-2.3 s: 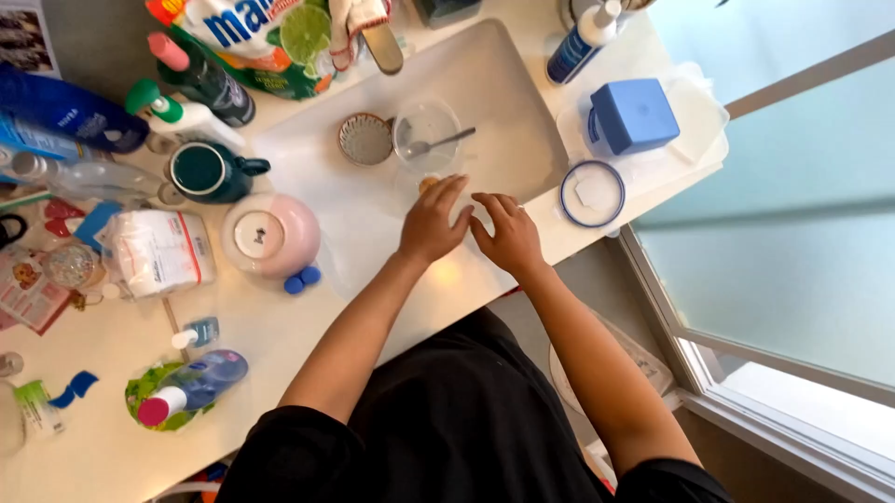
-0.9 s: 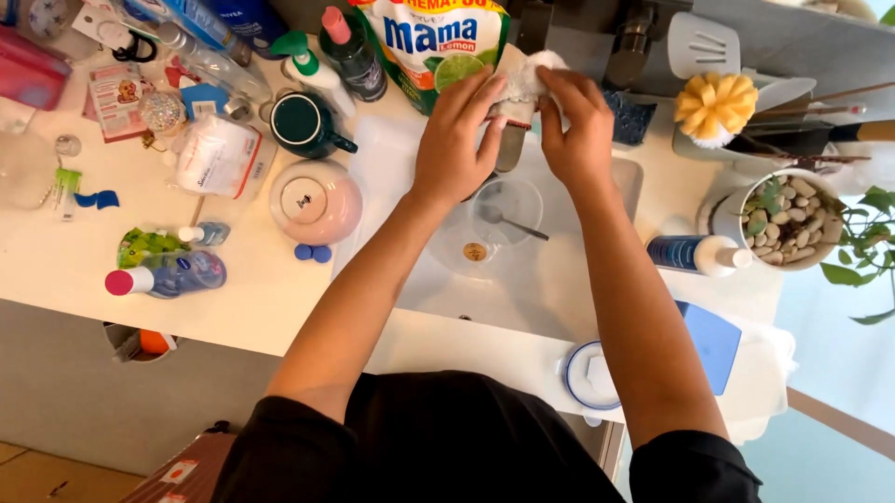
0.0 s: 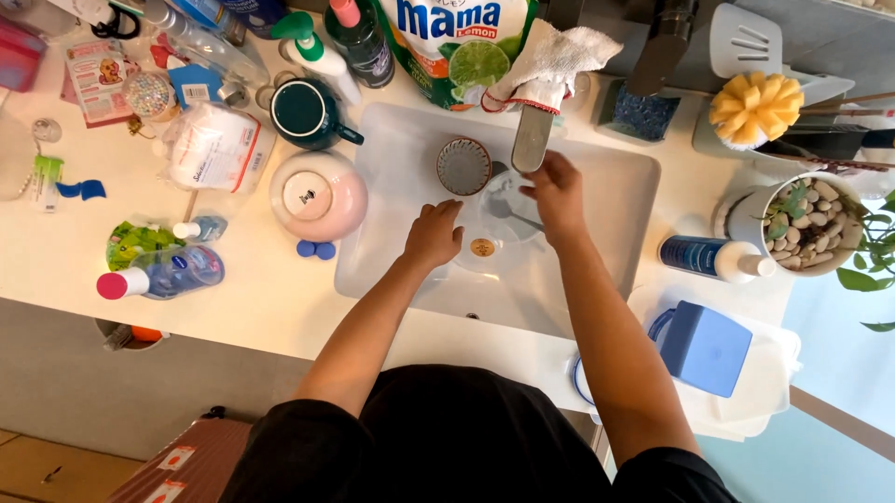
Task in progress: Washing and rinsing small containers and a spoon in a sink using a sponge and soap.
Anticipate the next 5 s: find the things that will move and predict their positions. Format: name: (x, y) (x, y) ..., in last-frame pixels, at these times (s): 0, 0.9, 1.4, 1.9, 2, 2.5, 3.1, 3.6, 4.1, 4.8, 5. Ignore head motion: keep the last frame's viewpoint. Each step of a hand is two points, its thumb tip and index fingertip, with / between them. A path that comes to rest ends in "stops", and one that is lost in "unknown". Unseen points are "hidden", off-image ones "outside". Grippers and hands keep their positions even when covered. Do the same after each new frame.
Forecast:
clear round lid with orange sticker: (481, 247) (502, 192) (508, 186) (497, 203) (494, 204) (465, 181) (479, 191) (420, 224) (419, 241) (414, 221) (414, 221)
white cutting board: (706, 377) (706, 377) (706, 377) (706, 377) (706, 377) (706, 377) (706, 377) (706, 377) (706, 377) (672, 365) (684, 347)
left hand: (460, 229)/(459, 202) (490, 179)/(490, 174) (515, 206)/(517, 193) (466, 184)/(469, 181) (464, 186)/(467, 191) (438, 149)/(459, 174) (484, 163)/(487, 162) (439, 209)/(445, 205) (466, 244)/(467, 234) (575, 301)/(567, 284) (605, 289)/(595, 284)
right hand: (533, 165)/(529, 156) (522, 170)/(518, 160) (544, 181)/(552, 155) (522, 189)/(525, 201) (517, 185)/(525, 202) (496, 193)/(492, 179) (532, 219)/(558, 188) (549, 289)/(551, 277) (499, 330)/(507, 300) (724, 391)/(736, 391) (746, 353)/(769, 355)

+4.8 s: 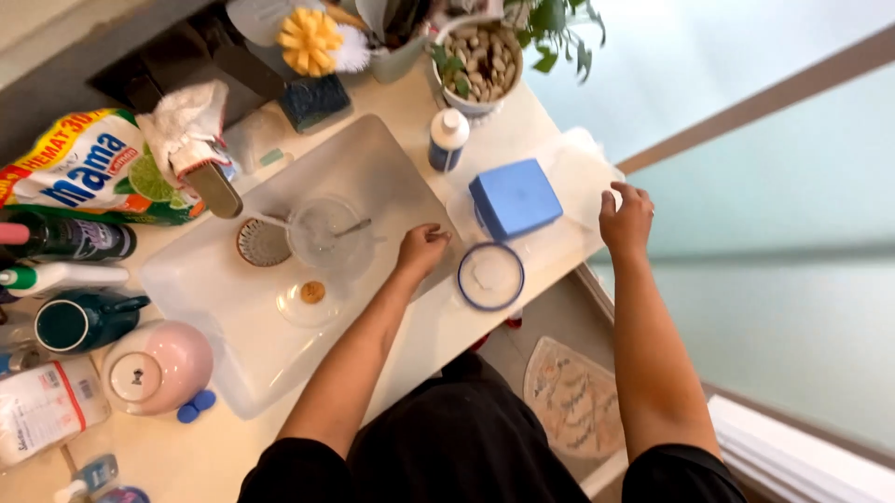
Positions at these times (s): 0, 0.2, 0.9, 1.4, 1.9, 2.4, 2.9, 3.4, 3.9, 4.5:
white cutting board: (537, 212) (536, 193) (528, 174) (519, 168) (515, 175) (509, 169) (501, 154) (507, 150) stops
blue square container: (516, 200) (516, 200) (516, 200) (516, 200) (516, 200) (516, 200) (516, 200) (484, 142) (516, 145) (572, 239)
translucent round container with blue label: hidden hidden hidden hidden hidden hidden hidden hidden (469, 173) (451, 161)
blue bottle with white cap: (447, 140) (447, 140) (447, 140) (447, 140) (434, 91) (416, 62) stops
left hand: (449, 233)/(438, 227) (456, 206)/(451, 208) (436, 208)/(438, 210) (435, 198)/(433, 198) (458, 101)/(419, 68) (420, 145)/(380, 132) (418, 168)/(426, 182) (449, 170)/(447, 163) (445, 174)/(430, 164) (471, 185)/(427, 138)
right hand: (605, 192)/(614, 183) (602, 150)/(620, 136) (588, 135)/(597, 121) (577, 122)/(585, 109) (570, 122)/(581, 113) (567, 114)/(573, 107) (565, 109)/(573, 103) (497, 158)/(520, 130) (548, 165)/(534, 155) (605, 234)/(601, 217)

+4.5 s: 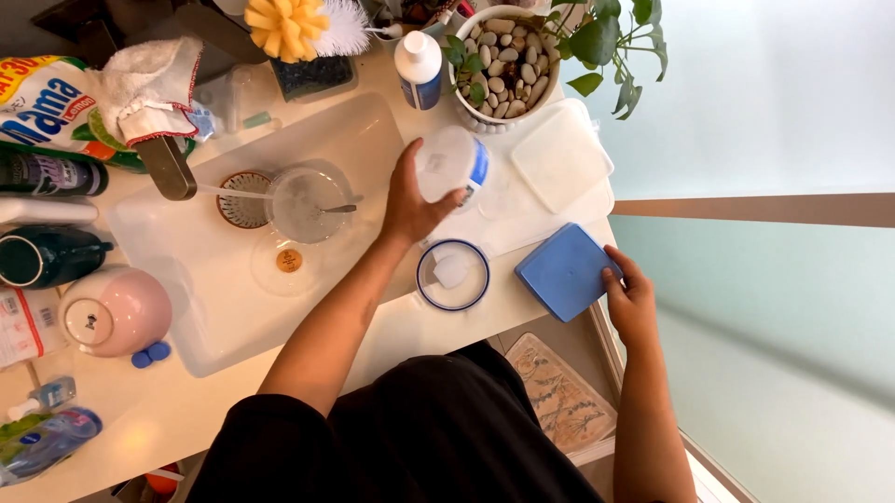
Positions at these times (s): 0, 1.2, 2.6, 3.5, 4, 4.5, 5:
clear round plastic tub: (309, 204) (309, 204) (309, 204) (309, 204) (314, 197) (311, 260) (273, 273)
metal spoon: (336, 210) (336, 210) (336, 210) (336, 210) (355, 217) (394, 183) (318, 206)
blue square container: (568, 271) (575, 251) stops
round lid with blue rim: (453, 274) (453, 274) (450, 246) (467, 155) stops
translucent round container with blue label: (450, 166) (412, 182) (456, 152) stops
left hand: (465, 199)/(423, 140) (431, 213)/(382, 157) (425, 242)/(425, 231) (325, 235)/(331, 231) (326, 230)/(329, 226) (301, 229)/(313, 234) (258, 257)/(272, 279)
right hand: (604, 273)/(605, 252) (512, 209)/(517, 207) (465, 273)/(492, 246) (365, 231)/(355, 205) (368, 216)/(365, 210) (417, 198)/(412, 193) (324, 177)/(317, 157)

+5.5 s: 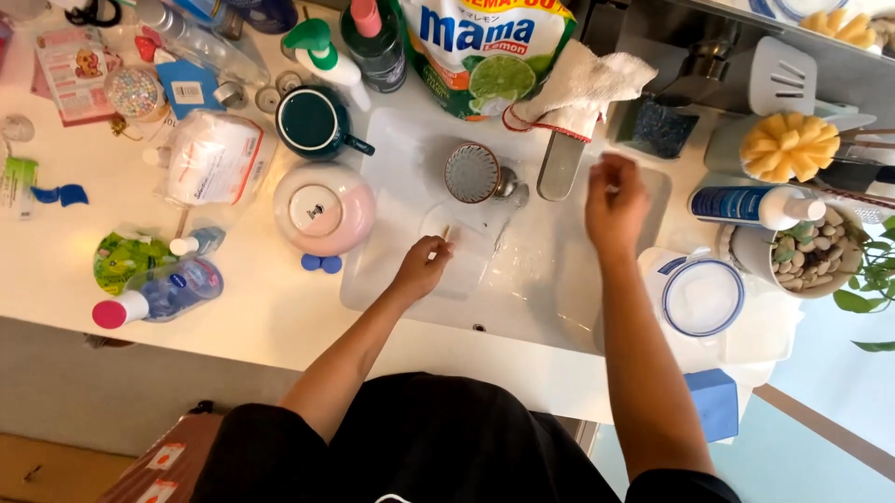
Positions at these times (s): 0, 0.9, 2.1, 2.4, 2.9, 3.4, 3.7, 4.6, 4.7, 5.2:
clear round lid with orange sticker: (456, 237) (456, 237) (489, 252) (487, 238) (499, 268) (447, 263) hidden hidden hidden hidden
clear round plastic tub: (460, 249) (562, 244) (568, 255) (574, 261) (558, 300) (548, 309) (501, 288) (454, 249) stops
dark green sponge: (661, 129) (661, 129) (661, 129) (661, 129) (661, 129) (661, 129) (661, 129) (662, 118) (652, 112) (665, 99)
left hand: (448, 246)/(445, 254) (448, 247)/(435, 208) (483, 246)/(469, 224) (471, 239)/(467, 236) (480, 254)/(482, 242) (439, 255)/(439, 233) (463, 242)/(438, 211) (426, 220)/(452, 228) (426, 223)/(451, 228) (427, 225)/(445, 234)
right hand: (596, 170)/(600, 159) (551, 263)/(612, 240) (543, 287)/(601, 253) (538, 286)/(597, 256) (511, 312)/(579, 289) (550, 310)/(594, 292) (542, 270)/(541, 257) (650, 128)/(655, 114) (662, 132)/(666, 119) (641, 120)/(651, 99)

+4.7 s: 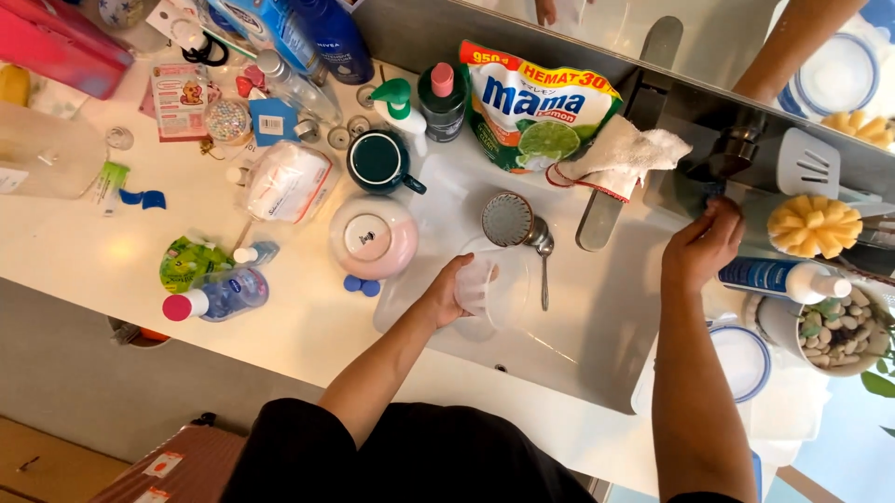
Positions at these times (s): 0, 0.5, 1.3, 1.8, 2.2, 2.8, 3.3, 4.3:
clear round plastic tub: (492, 286) (488, 280) (492, 283) (496, 276) (486, 274) (492, 290) (509, 272) (509, 272)
dark green sponge: (699, 191) (709, 183) (674, 249) (580, 274) (539, 290) (555, 294) stops
dark faucet lever handle: (730, 154) (730, 154) (659, 214) (556, 257) (538, 243) (564, 252) (593, 264) (736, 165)
left hand: (469, 257)/(489, 265) (469, 259)/(482, 269) (461, 248)/(485, 256) (467, 249)/(488, 253) (457, 249)/(479, 258) (477, 252)/(475, 258) (525, 263)/(519, 236) (610, 225)/(618, 235)
right hand: (704, 209)/(709, 198) (685, 195)/(696, 178) (709, 255)/(705, 236) (602, 275)/(589, 263) (553, 277)/(555, 273) (546, 240)/(566, 218) (598, 265)/(620, 246) (717, 166)/(779, 157)

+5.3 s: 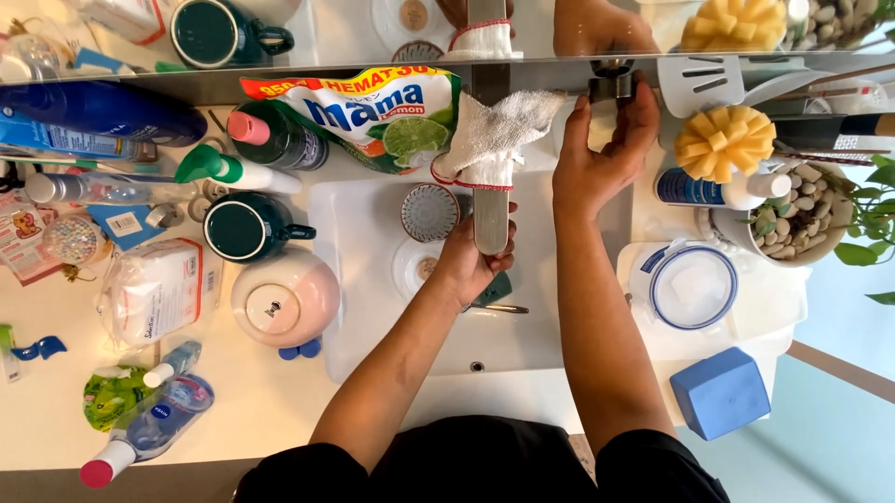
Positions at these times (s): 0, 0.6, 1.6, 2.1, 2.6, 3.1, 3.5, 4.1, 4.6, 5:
clear round plastic tub: (431, 275) (431, 275) (431, 275) (431, 275) (431, 275) (431, 275) (431, 275) (435, 300) (428, 289) (408, 323)
dark green sponge: (494, 289) (494, 289) (494, 289) (494, 289) (494, 289) (494, 289) (494, 289) (484, 275) (454, 245) (456, 251)
dark faucet lever handle: (610, 95) (615, 86) (611, 102) (611, 102) (594, 99) (593, 116) stops
left hand: (491, 214)/(512, 210) (486, 208)/(504, 210) (462, 217)/(478, 223) (461, 228)/(479, 231) (461, 229)/(480, 233) (414, 239)/(426, 239) (419, 291)/(400, 269) (402, 296)/(387, 275) (405, 304)/(381, 283) (361, 298)/(354, 276)
right hand: (584, 104)/(643, 84) (590, 83)/(653, 59) (494, 227)/(486, 219) (577, 157)/(588, 160) (600, 117)/(593, 99) (574, 169)/(575, 160) (465, 261)/(454, 261) (475, 299)/(494, 270) (464, 257)/(451, 212) (469, 255)/(453, 212)

